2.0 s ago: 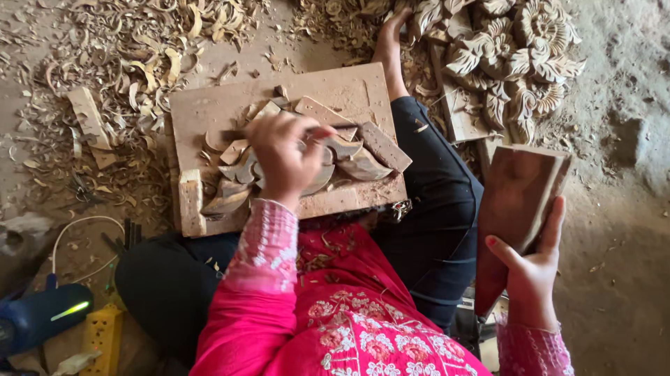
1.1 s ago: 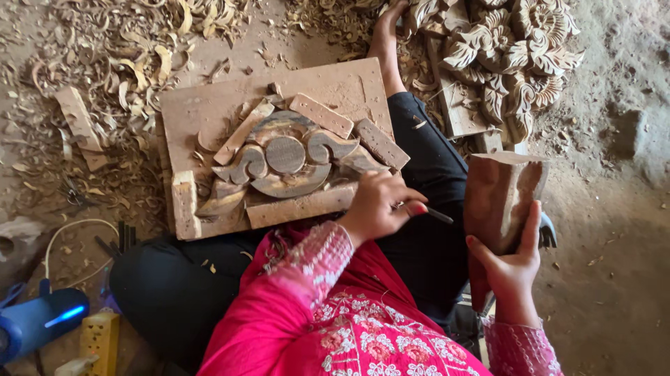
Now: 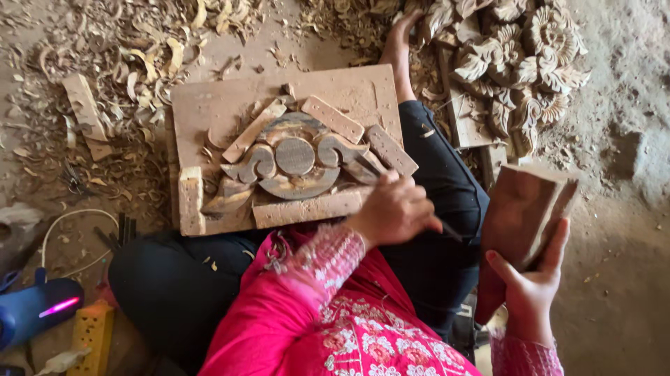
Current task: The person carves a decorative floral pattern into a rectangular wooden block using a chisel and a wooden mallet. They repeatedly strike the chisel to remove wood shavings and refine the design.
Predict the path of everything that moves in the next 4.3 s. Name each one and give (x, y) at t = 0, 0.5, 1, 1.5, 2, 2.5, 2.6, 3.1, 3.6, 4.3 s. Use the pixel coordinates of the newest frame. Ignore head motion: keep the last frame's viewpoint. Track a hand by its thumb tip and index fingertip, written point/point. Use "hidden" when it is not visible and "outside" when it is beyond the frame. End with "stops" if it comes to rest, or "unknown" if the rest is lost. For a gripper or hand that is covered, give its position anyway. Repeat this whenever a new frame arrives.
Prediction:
dark wooden mallet: (523, 225) (514, 221) (513, 222) (510, 222) (509, 221) (570, 165) (463, 140) (398, 142) (408, 180) (510, 210)
steel carving chisel: (427, 217) (394, 163) (357, 154) (319, 145) (324, 140) (365, 145) (364, 145) (359, 126) (352, 104) (418, 180)
left hand: (443, 226)/(422, 214) (416, 158)/(400, 176) (383, 159)/(378, 153) (339, 143)/(326, 141) (342, 141)/(332, 138) (367, 149)/(360, 149) (363, 153)/(361, 153) (366, 150)/(363, 148) (370, 104)/(364, 103) (446, 195)/(435, 191)
right hand: (491, 255)/(564, 219) (479, 254)/(547, 223) (479, 253)/(549, 224) (476, 250)/(544, 221) (475, 252)/(542, 222) (460, 234)/(542, 150) (426, 219)/(450, 124) (427, 218)/(442, 117) (410, 230)/(438, 171) (482, 242)/(545, 206)

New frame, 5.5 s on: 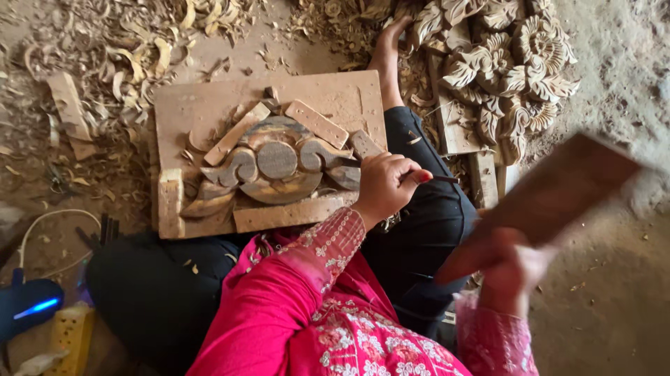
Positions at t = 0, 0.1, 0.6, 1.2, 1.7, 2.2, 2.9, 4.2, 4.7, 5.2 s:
dark wooden mallet: (550, 198) (483, 194) (499, 221) (498, 216) (518, 203) (462, 152) (472, 190) (484, 182) (506, 219) (499, 219)
steel carving chisel: (403, 170) (399, 173) (324, 165) (313, 163) (345, 161) (389, 223) (328, 139) (296, 181) (265, 162) (338, 128)
left hand: (431, 176)/(414, 181) (431, 176)/(414, 178) (346, 162)/(341, 157) (330, 162)/(326, 159) (351, 165)/(342, 162) (378, 222)/(387, 222) (333, 151)/(335, 146) (317, 171)/(318, 169) (284, 156)/(285, 158) (348, 140)/(340, 139)
right hand: (495, 231)/(514, 201) (463, 244)/(523, 185) (473, 246)/(534, 212) (470, 248)/(531, 212) (478, 255)/(561, 198) (445, 225)/(514, 137) (454, 235)/(510, 178) (466, 223)/(531, 175) (474, 252)/(545, 228) (471, 249)/(539, 219)

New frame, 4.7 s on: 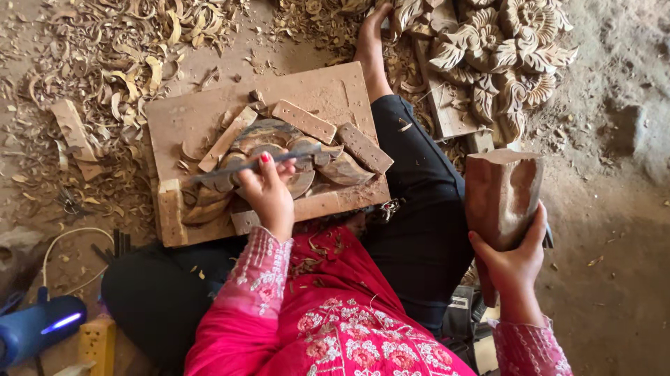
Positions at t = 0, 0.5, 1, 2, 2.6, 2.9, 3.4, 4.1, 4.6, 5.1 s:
dark wooden mallet: (502, 201) (494, 201) (405, 92) (503, 201) (502, 159) (505, 164) (480, 187) (487, 195) (489, 192) (484, 184)
steel carving chisel: (256, 164) (325, 125) (338, 127) (403, 172) (397, 159) (395, 163) (389, 201) (299, 151) (329, 149) (334, 112)
left hand: (274, 157)/(276, 158) (336, 135)/(328, 135) (344, 138)/(336, 129) (430, 172)/(407, 181) (426, 148)/(405, 166) (427, 156)/(404, 169) (417, 227)/(397, 215) (306, 140)/(308, 142) (350, 153)/(351, 147) (339, 133)/(331, 125)
right hand: (473, 237)/(542, 206) (469, 234)/(534, 197) (427, 130)/(446, 65) (474, 234)/(541, 202) (488, 186)/(503, 137) (491, 192)/(505, 140) (472, 218)/(502, 159) (475, 220)/(508, 169) (477, 220)/(515, 172) (474, 215)/(514, 163)

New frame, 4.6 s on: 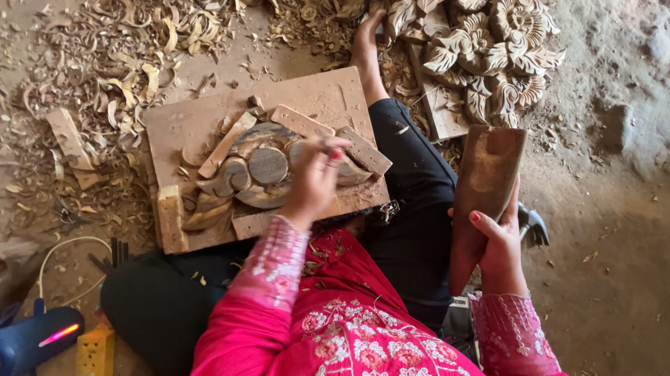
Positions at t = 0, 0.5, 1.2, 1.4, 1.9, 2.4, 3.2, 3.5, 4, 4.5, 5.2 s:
dark wooden mallet: (486, 188) (480, 181) (451, 52) (476, 78) (497, 162) (512, 163) (513, 156) (525, 151) (486, 152) (513, 158) (495, 161)
steel carving chisel: (327, 149) (330, 113) (344, 110) (300, 147) (377, 176) (391, 162) (388, 169) (390, 158) (392, 153) (387, 174) (395, 168)
left hand: (347, 153)/(348, 146) (336, 133)/(327, 126) (336, 139)/(333, 127) (326, 160)/(326, 160) (361, 178)/(379, 171) (418, 158)/(399, 169) (431, 174)/(408, 180) (416, 152)/(398, 162) (416, 153)/(395, 164) (417, 172)/(394, 178) (418, 162)/(394, 172)
right hand: (474, 216)/(511, 168) (471, 211)/(509, 159) (443, 111)/(510, 39) (453, 145)/(530, 87) (470, 198)/(531, 160) (484, 202)/(556, 158) (494, 190)/(546, 135) (499, 196)/(558, 135) (477, 191)/(513, 129) (492, 204)/(530, 147) (476, 204)/(500, 140)

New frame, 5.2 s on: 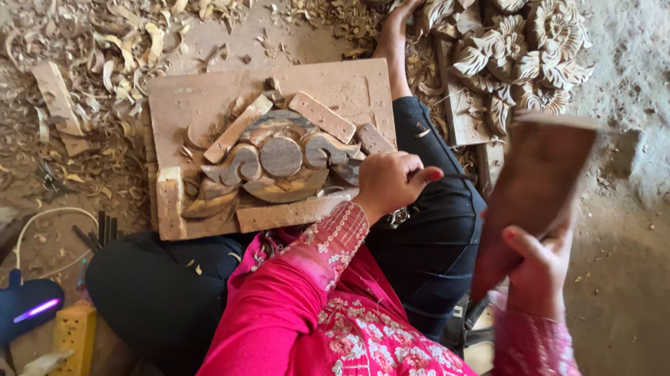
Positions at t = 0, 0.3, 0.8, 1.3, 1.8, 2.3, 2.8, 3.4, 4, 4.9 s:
dark wooden mallet: (532, 188) (522, 191) (522, 192) (506, 202) (535, 213) (542, 161) (487, 117) (394, 203) stops
steel carving chisel: (417, 174) (405, 183) (414, 186) (404, 184) (313, 125) (384, 106) (338, 116) (210, 211) (124, 247) (85, 272)
left hand: (443, 173)/(414, 178) (436, 192)/(415, 190) (442, 188)/(415, 185) (431, 187)/(417, 186) (340, 143)/(340, 143) (365, 131)/(364, 120) (361, 143)/(361, 139) (216, 205)/(219, 186) (126, 241)/(154, 239) (97, 283)/(100, 278)
right hand: (506, 231)/(538, 164) (503, 227)/(546, 164) (503, 233)/(551, 176) (498, 250)/(515, 182) (516, 255)/(558, 192) (507, 222)/(610, 151) (460, 178)/(537, 124) (395, 251)/(431, 189) (382, 245)/(424, 198) (382, 243)/(427, 198)

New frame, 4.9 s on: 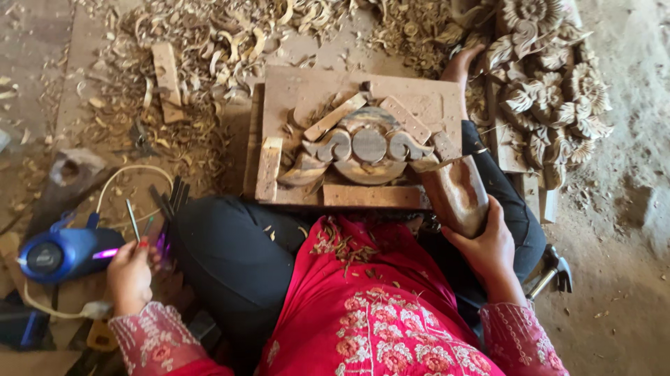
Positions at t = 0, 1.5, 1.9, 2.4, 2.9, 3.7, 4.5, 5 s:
dark wooden mallet: (456, 196) (463, 195) (463, 195) (464, 194) (463, 189) (452, 183) (460, 170) (462, 171)
steel carving chisel: (135, 230) (136, 181) (84, 154) (96, 157) hidden hidden hidden hidden
dark metal chisel: hidden (143, 199) (117, 184) (127, 195) hidden hidden hidden hidden
left hand: (144, 243)/(146, 239) (148, 192)/(144, 198) (105, 168)/(110, 168) (115, 174)/(121, 173) (180, 217)/(171, 213) (211, 278)/(207, 271) (205, 229)/(176, 231) (214, 216)/(194, 209)
right hand: (445, 229)/(488, 195) (452, 230)/(497, 198) (451, 229)/(499, 196) (452, 228)/(499, 195) (450, 222)/(496, 188) (445, 221)/(485, 182) (451, 208)/(492, 170) (451, 210)/(492, 173)

